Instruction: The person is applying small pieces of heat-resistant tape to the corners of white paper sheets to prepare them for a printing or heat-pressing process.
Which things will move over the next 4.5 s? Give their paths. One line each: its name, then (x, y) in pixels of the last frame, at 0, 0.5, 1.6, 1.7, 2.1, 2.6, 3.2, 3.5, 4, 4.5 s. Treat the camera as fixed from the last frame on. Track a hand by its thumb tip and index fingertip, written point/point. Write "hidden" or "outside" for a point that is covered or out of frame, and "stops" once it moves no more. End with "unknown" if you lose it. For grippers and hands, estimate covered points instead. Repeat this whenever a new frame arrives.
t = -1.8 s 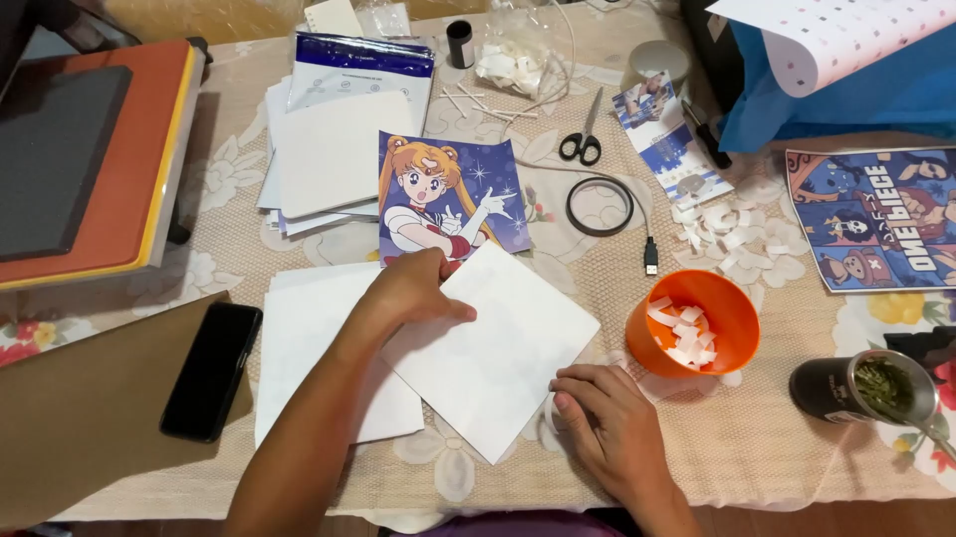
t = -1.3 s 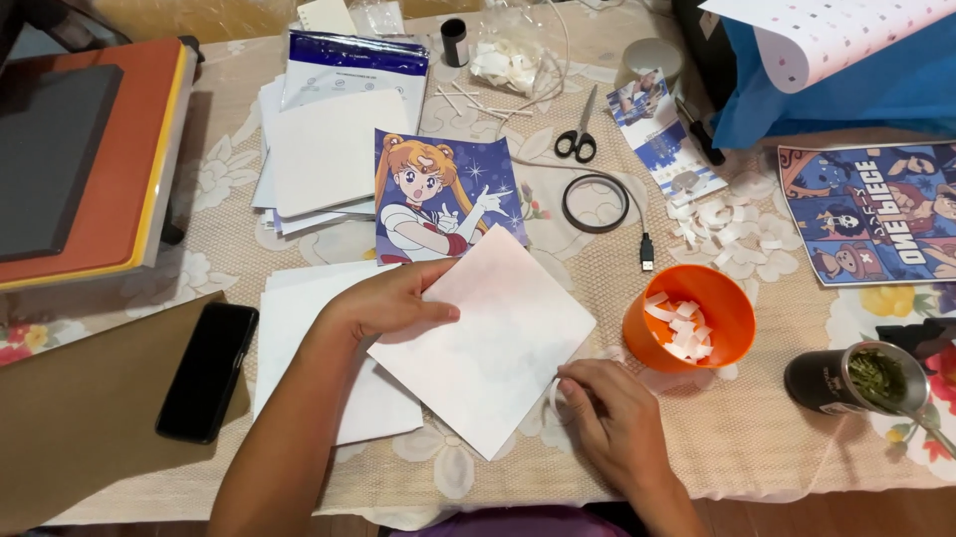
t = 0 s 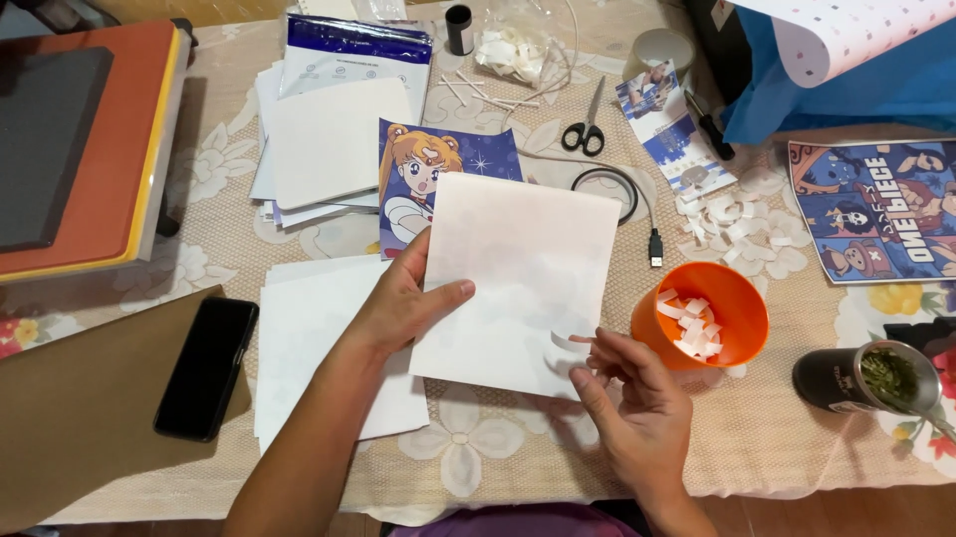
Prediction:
white paper sheet: (517, 283) (520, 349) (528, 351) (529, 345) (532, 345) (537, 349) (540, 352) (539, 352) (526, 291) (533, 278)
small white tape piece: (569, 343) (590, 295) (599, 279) (601, 279) (606, 278) (615, 278) hidden hidden hidden hidden
left hand: (470, 288)/(466, 224) (483, 330)/(499, 272) (500, 339)/(514, 284) (502, 339)/(515, 289) (504, 336)/(512, 302) (506, 339)/(482, 330) (507, 342)/(481, 334) (506, 345)/(481, 334) (421, 328)/(442, 270) (460, 311)/(469, 290)
right hand: (577, 378)/(601, 332) (580, 315)/(612, 245) (580, 300)/(634, 230) (582, 299)/(633, 233) (588, 298)/(632, 237) (594, 298)/(633, 288) (598, 302)/(607, 294) (602, 298)/(599, 308) (635, 258)/(624, 268) (663, 249)/(642, 265)

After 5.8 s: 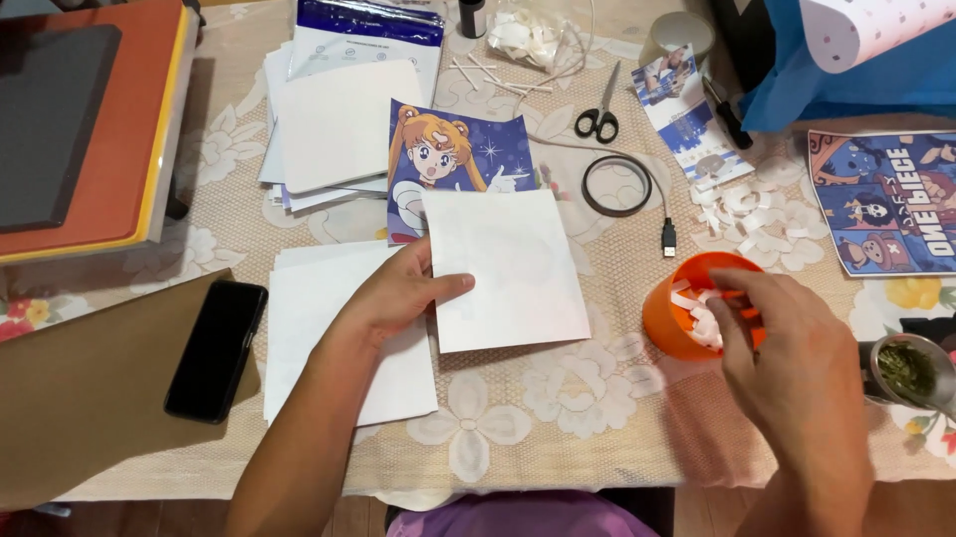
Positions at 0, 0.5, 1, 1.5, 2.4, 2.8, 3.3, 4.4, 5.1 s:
small white tape piece: hidden hidden hidden hidden (569, 337) (642, 325) (641, 367) (603, 366) (596, 359)
small white tape piece: hidden hidden hidden hidden (561, 328) (559, 281) hidden hidden hidden
left hand: (470, 282)/(475, 250) (453, 265)/(424, 266) (440, 254)/(413, 256) (448, 244)/(427, 251) (549, 338)/(562, 328) (559, 291)/(558, 286) (664, 297)/(670, 297) (587, 360)/(588, 368) (583, 358)/(592, 365)
right hand: (715, 304)/(718, 278) (726, 321)/(725, 324) (729, 316)/(726, 326) (717, 308)/(721, 327) (570, 348)/(576, 340) (623, 348)/(630, 342) (634, 391)/(644, 363) (607, 377)/(609, 354) (600, 364)/(604, 356)

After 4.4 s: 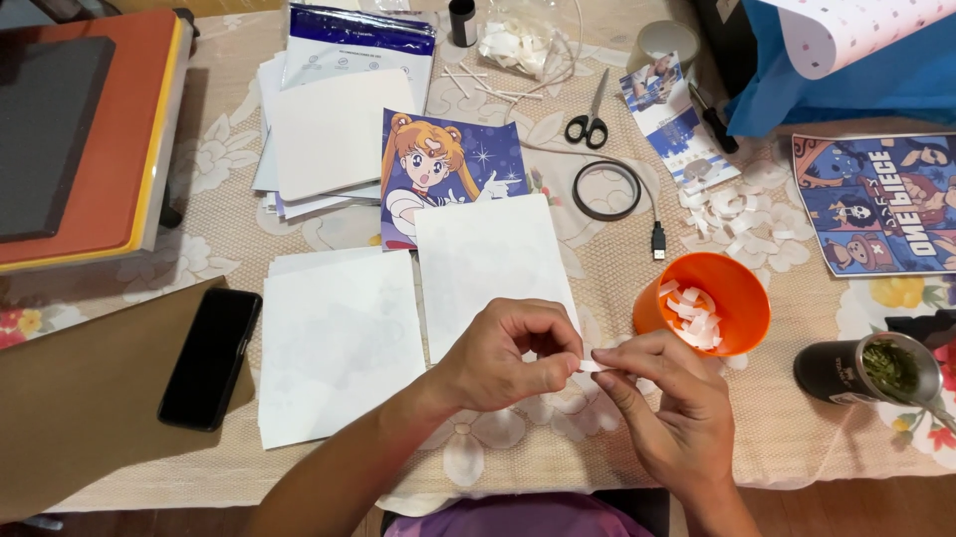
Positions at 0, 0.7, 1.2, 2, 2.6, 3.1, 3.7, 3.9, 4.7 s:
white paper sheet: (493, 268) (493, 268) (493, 268) (493, 268) (493, 268) (502, 284) (490, 287) (478, 286) (471, 292)
small white tape piece: (592, 365) (585, 359) (600, 357) (591, 375) (595, 354) (591, 358) (594, 364) (594, 363) (535, 345)
left hand: (577, 360)/(577, 368) (572, 358)/(580, 364) (575, 354)/(578, 360) (640, 210)/(622, 217) (575, 178)/(569, 194) (501, 260)/(485, 203) (478, 229)/(470, 205) (459, 226)/(496, 203) (417, 278)/(442, 215)
right hand: (596, 376)/(598, 353) (589, 363)/(593, 356) (593, 375)/(612, 344) (602, 369)/(606, 357) (608, 379)/(609, 362) (596, 388)/(607, 356) (595, 385)/(609, 362) (594, 385)/(612, 361) (543, 353)/(577, 359)

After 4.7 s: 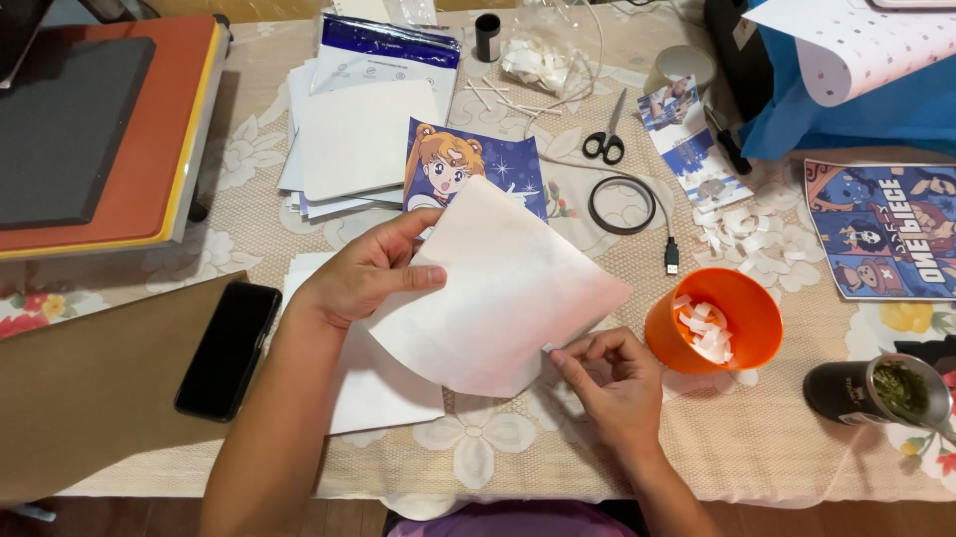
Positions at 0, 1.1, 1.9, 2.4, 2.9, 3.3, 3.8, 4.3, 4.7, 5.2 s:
white paper sheet: (496, 291) (519, 295) (521, 300) (522, 308) (522, 307) (522, 302) (523, 302) (514, 315) (490, 313) (361, 344)
small white tape piece: (550, 349) (615, 366) (603, 359) hidden hidden hidden hidden hidden hidden hidden
left hand: (441, 277)/(467, 218) (441, 271)/(454, 209) (442, 274)/(454, 220) (439, 281)/(453, 227) (441, 281)/(455, 227) (444, 284)/(457, 230) (446, 278)/(458, 224) (445, 273)/(460, 221) (418, 278)/(429, 224) (323, 293)/(351, 254)
right hand: (557, 357)/(590, 364) (593, 357)/(640, 369) (596, 371)/(635, 357) (588, 373)/(595, 368) (588, 373)/(596, 372) (590, 360)/(596, 354) (595, 361)/(607, 345) (609, 375)/(603, 344) (587, 366)/(585, 334) (427, 461)/(438, 424)

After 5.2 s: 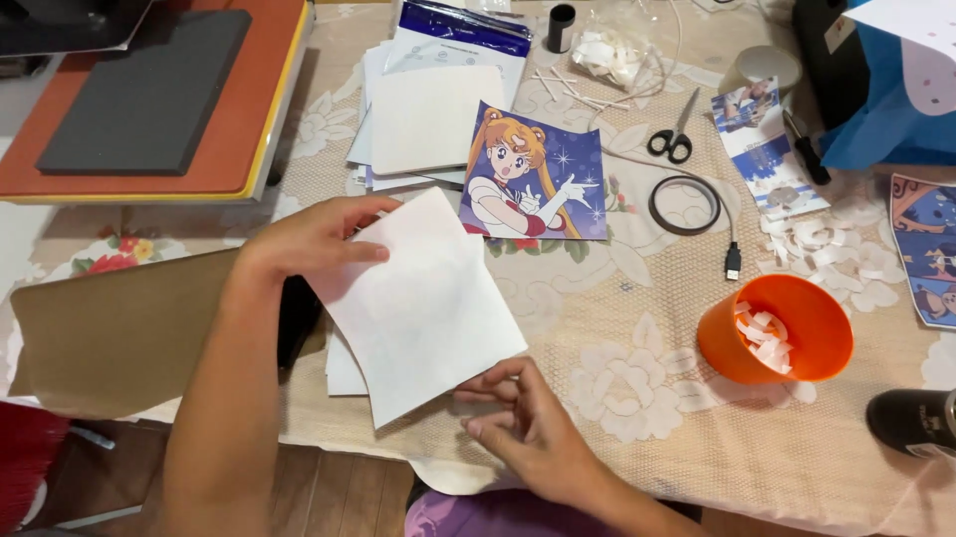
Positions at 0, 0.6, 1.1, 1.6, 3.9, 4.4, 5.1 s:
white paper sheet: (418, 306) (415, 299) (409, 288) (434, 288) stops
Sailor Moon print: (536, 176) (536, 176) (536, 176) (536, 176) (533, 162) (642, 233) (628, 349)
white pad with rounded corners: (433, 119) (433, 119) (433, 119) (436, 107) hidden hidden (760, 370)
left hand: (387, 255)/(415, 222) (404, 250)/(435, 221) (412, 250)/(433, 219) (419, 168)/(422, 151) (476, 190)/(473, 178) (583, 340)/(601, 300) (526, 301)/(507, 269)
right hand: (471, 423)/(484, 390) (486, 431)/(494, 390) (478, 423)/(484, 375) (496, 418)/(498, 397) unknown

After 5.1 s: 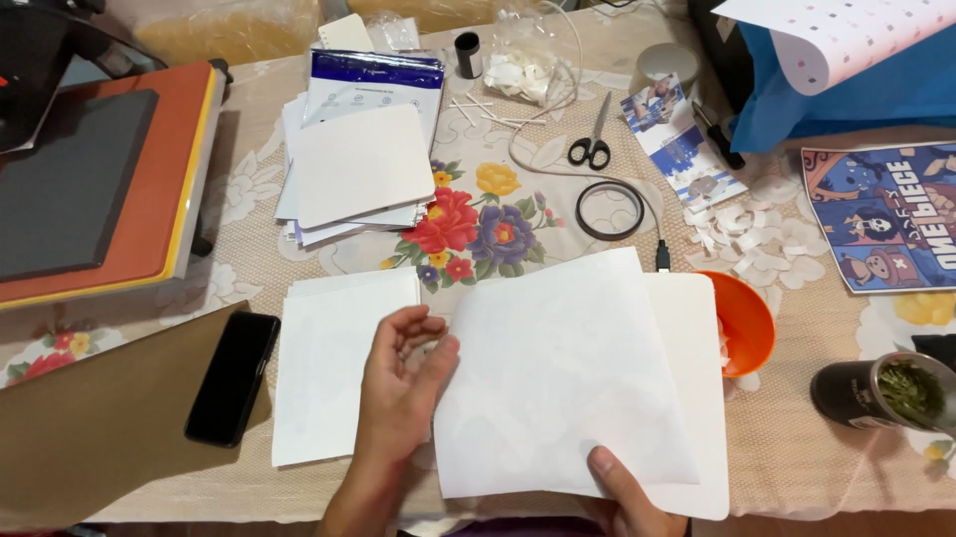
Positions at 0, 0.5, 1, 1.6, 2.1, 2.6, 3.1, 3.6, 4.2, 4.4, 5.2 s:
Sailor Moon print: (559, 380) (514, 373) (536, 358) (539, 389) (532, 412) (536, 419) (543, 425) (530, 392) (536, 399) (537, 385) (532, 378)
white pad with rounded corners: (692, 380) (612, 317) hidden hidden hidden hidden hidden hidden hidden hidden hidden
left hand: (454, 346)/(436, 313) (433, 377)/(425, 329) (458, 365)/(448, 330) (457, 373)/(431, 314) (459, 363)/(450, 333) (460, 368)/(459, 335) (463, 366)/(463, 340) (444, 340)/(441, 319) (461, 337)/(457, 323) (468, 330)/(463, 313) (475, 350)/(485, 302)
right hand: (596, 451)/(649, 395) (603, 459)/(597, 388) (590, 403)/(612, 352) (611, 409)/(622, 363) (615, 394)/(651, 315) (614, 385)/(631, 333) (621, 380)/(641, 336) (577, 481)/(617, 395) (582, 484)/(609, 419) (582, 476)/(608, 415) (575, 418)/(599, 418)

